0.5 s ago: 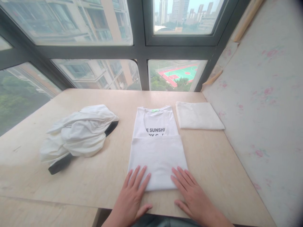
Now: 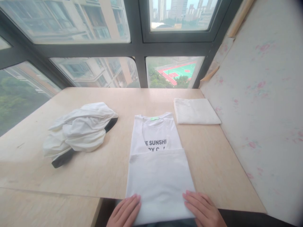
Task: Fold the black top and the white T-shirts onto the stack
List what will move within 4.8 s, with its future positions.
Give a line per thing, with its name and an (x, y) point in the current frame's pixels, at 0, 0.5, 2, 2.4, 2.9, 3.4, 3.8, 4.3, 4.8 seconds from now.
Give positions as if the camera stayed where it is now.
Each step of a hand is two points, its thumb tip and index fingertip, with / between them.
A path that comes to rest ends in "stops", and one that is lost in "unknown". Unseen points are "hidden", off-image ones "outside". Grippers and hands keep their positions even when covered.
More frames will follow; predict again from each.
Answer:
white T-shirt with black lettering: (158, 167) (157, 165) (156, 154) (155, 154) (179, 125) (195, 108) (195, 107) (192, 110) (194, 109)
right hand: (199, 211)/(182, 204) (204, 174)/(199, 171) (180, 154)/(177, 153) (182, 150)/(179, 147) (207, 119)/(203, 114) (218, 109)/(218, 103) (213, 94)/(210, 86) (206, 114)/(205, 109) (190, 100)/(193, 94)

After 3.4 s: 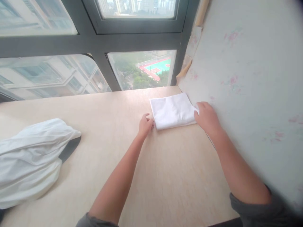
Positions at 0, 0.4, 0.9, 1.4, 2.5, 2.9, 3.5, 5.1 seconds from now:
white T-shirt with black lettering: (174, 111) (173, 110) (172, 111) (172, 112) (165, 112) (173, 114) stops
white T-shirt with cartoon mouse: (31, 150) (31, 150) (31, 150) (31, 150) (31, 150) (31, 150) (31, 150) (63, 190)
left hand: (154, 118)/(151, 114) (154, 121)/(154, 114) (151, 126)/(153, 120) (147, 135)/(150, 131) (150, 115)/(148, 110) (145, 149)/(147, 143) (142, 164)/(146, 157) outside
right hand: (196, 110)/(195, 102) (188, 95)/(185, 86) (186, 115)/(185, 109) (166, 103)/(170, 95) (174, 104)/(177, 97) (165, 128)/(167, 119) (170, 131)/(171, 122) (168, 150)/(165, 141)

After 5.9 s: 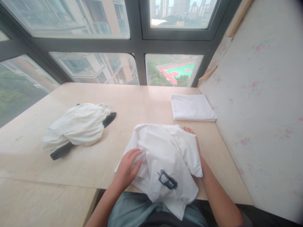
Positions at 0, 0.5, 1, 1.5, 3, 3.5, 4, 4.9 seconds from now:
white T-shirt with cartoon mouse: (163, 161) (162, 161) (162, 158) (161, 158) (167, 153) (166, 155) (164, 158) (162, 158)
left hand: (141, 161)/(143, 153) (136, 180)/(140, 171) (147, 178)/(154, 171) (168, 211)/(172, 196) (119, 168)/(122, 159) (102, 164)/(106, 159) (128, 176)/(135, 159) (166, 155)/(173, 145)
right hand: (181, 137)/(182, 130) (204, 162)/(205, 156) (185, 213)/(183, 214) (184, 207)/(180, 206) unknown

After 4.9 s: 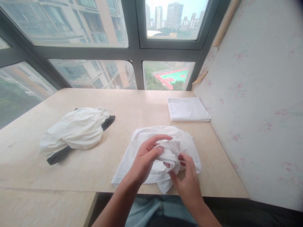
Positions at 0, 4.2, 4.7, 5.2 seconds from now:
white T-shirt with cartoon mouse: (161, 156) hidden (148, 141) (152, 146)

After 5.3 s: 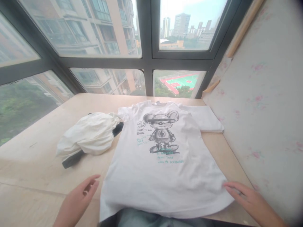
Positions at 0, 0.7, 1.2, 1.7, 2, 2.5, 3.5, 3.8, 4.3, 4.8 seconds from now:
white T-shirt with cartoon mouse: (162, 154) (162, 154) (163, 149) (164, 148) (160, 146) (156, 144) (159, 145) (162, 144) (161, 145) (160, 142)
left hand: (100, 185)/(102, 179) (114, 130)/(111, 127) (125, 113)/(123, 114) (120, 121)/(119, 124) (121, 121)/(118, 124) (119, 119)/(119, 119) (133, 127)/(131, 121) (132, 126)/(130, 121) (136, 127)/(134, 121) (147, 131)/(147, 126)
right hand: (226, 189)/(222, 186) (150, 145)/(150, 139) (141, 110)/(139, 107) (142, 107)/(142, 105) (130, 108)/(126, 105) (122, 102)/(120, 101) (131, 113)/(130, 109) (159, 104)/(158, 99) (178, 109)/(180, 109) (189, 100)/(188, 98)

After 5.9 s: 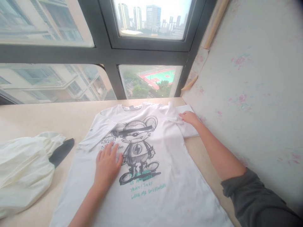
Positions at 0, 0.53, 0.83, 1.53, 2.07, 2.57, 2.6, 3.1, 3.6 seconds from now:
white T-shirt with cartoon mouse: (138, 165) (138, 166) (138, 163) (136, 159) (136, 163) (140, 160) (140, 159) (142, 158) (139, 160)
left hand: (119, 153)/(118, 145) (119, 153)/(117, 145) (142, 143)/(142, 135) (178, 126)/(181, 125) (162, 131)/(162, 135) (162, 106)/(160, 104) (164, 106)/(161, 104) (166, 105)/(166, 104) (155, 108)/(156, 105)
right hand: (179, 116)/(181, 118) (180, 122)/(180, 122) (182, 108)/(181, 107) (178, 104)/(176, 101) (161, 102)/(160, 103) (176, 127)/(174, 123) (176, 127)/(174, 124) (176, 124)/(176, 125) (182, 126)/(180, 121)

